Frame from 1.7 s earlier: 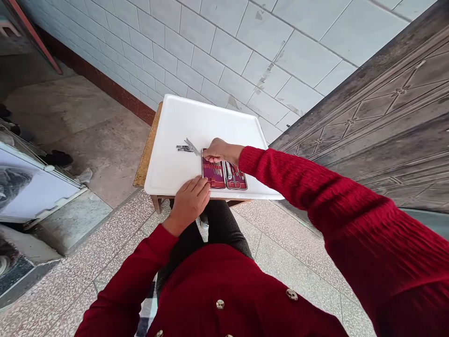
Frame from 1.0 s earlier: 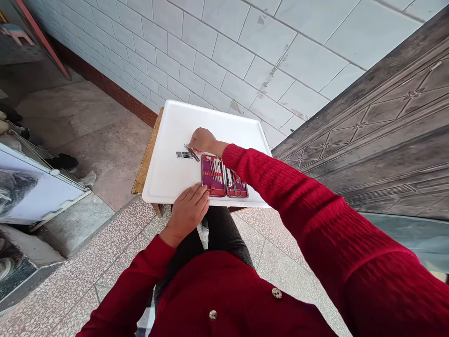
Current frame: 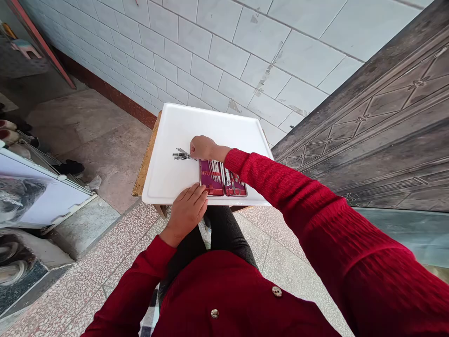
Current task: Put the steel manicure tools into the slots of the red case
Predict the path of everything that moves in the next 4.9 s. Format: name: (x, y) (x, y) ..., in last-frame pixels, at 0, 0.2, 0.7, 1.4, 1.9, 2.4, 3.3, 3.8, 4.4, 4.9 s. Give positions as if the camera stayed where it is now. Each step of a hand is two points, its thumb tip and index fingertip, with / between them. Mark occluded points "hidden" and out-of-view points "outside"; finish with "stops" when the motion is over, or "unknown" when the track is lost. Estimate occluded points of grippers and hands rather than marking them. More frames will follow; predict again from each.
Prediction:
thin steel pick: hidden hidden (214, 163) (210, 163) (207, 158) (188, 145) (188, 148) stops
right hand: (194, 157)/(194, 159) (208, 156)/(207, 158) (210, 167)/(216, 169) (212, 169)/(214, 175) (208, 162)/(209, 166) (190, 148)/(191, 151) (214, 166)/(219, 165) (216, 165)/(218, 167) (218, 169)/(217, 172) (215, 166)/(217, 168)

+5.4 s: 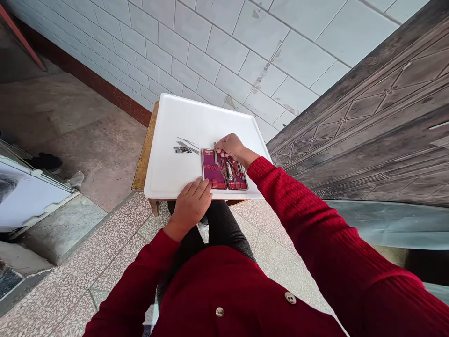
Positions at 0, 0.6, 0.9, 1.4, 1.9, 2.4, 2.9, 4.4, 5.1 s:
flat steel cuticle pusher: (215, 154) (190, 140) stops
slim steel manicure tool: hidden hidden (223, 167) (219, 160) (220, 159) (211, 145) (190, 138) (196, 134) (196, 134)
left hand: (209, 195)/(214, 186) (208, 195)/(212, 187) (209, 194)/(212, 187) (209, 194)/(213, 186) (210, 193)/(213, 186) (209, 194)/(212, 187) (207, 195)/(212, 187) (217, 169)/(222, 164) (219, 147)/(217, 149)
right hand: (215, 147)/(218, 150) (188, 137)/(188, 141) (212, 152)/(216, 158) (219, 162)/(219, 168) (215, 162)/(217, 165) (210, 146)/(210, 150) (197, 141)/(194, 141) (236, 138)/(237, 142) (235, 155)/(235, 155)

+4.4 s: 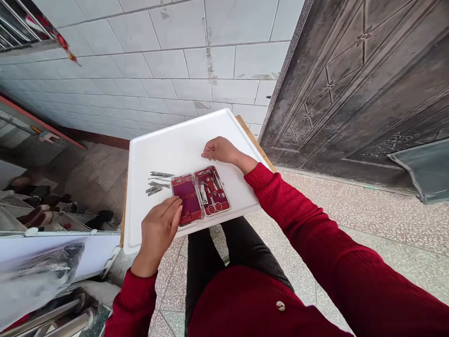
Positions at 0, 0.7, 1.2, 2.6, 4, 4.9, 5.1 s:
steel tweezers: hidden (208, 170) (210, 168) (202, 160) stops
steel cuticle nipper: (210, 184) (210, 184) (210, 184) (210, 184) (205, 157) stops
steel nail clipper: (203, 194) (203, 194) (203, 194) (203, 194) (203, 194) (207, 195) (202, 164)
left hand: (179, 208)/(183, 200) (186, 175)/(189, 175) stops
right hand: (201, 156)/(205, 158) (209, 173)/(209, 172) (214, 168)/(214, 168) (214, 168)/(216, 170) (215, 148)/(216, 150) (211, 197)/(221, 199) (206, 168)/(215, 170)

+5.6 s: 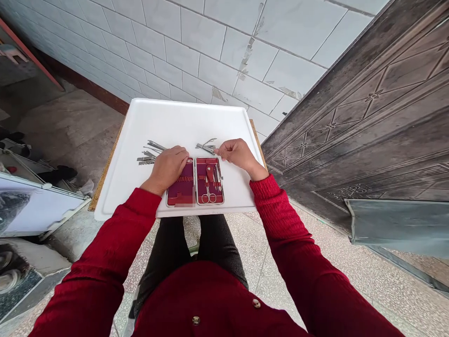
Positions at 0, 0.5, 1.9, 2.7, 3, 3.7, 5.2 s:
thin steel ear pick: (219, 174) (219, 168) (223, 146) stops
short steel manicure tool: (215, 176) (215, 176) (215, 173) (211, 173) (212, 171) (221, 150) (220, 150)
small steel scissors: (208, 194) (208, 194) (208, 194) (208, 194) (208, 194) (208, 194) (229, 159)
right hand: (211, 151)/(221, 158) (213, 159)/(219, 162) (214, 171)/(220, 175) (212, 177)/(212, 176) (207, 174)/(211, 174) (221, 143)/(221, 146) (231, 165)/(233, 165)

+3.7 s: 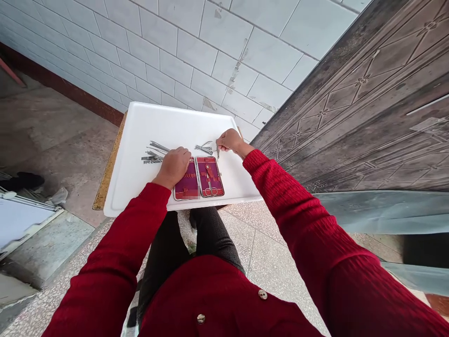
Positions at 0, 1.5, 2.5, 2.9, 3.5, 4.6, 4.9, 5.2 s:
small steel scissors: (210, 187) (225, 158) stops
left hand: (187, 158)/(189, 162) (187, 157)/(188, 161) (182, 153)/(186, 153) (178, 194)/(178, 189) (177, 188)/(177, 181) (182, 187)/(184, 178) (183, 186)/(181, 177) (182, 187)/(180, 177)
right hand: (217, 146)/(218, 147) (227, 163)/(229, 163) (224, 158)/(220, 158) (224, 158)/(221, 158) (226, 158)/(224, 159) (231, 160)/(227, 158) stops

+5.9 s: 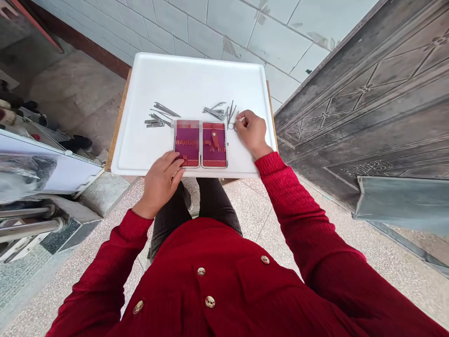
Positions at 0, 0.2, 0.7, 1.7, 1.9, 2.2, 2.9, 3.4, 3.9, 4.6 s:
right hand: (240, 123)/(236, 121) (239, 123)/(236, 122) (175, 126)/(173, 131) (165, 127)/(162, 129) (166, 128)/(164, 130) (166, 126)/(165, 129) (165, 126)/(166, 131) (167, 126)/(166, 128) (168, 128)/(166, 106) (172, 124)/(160, 97)

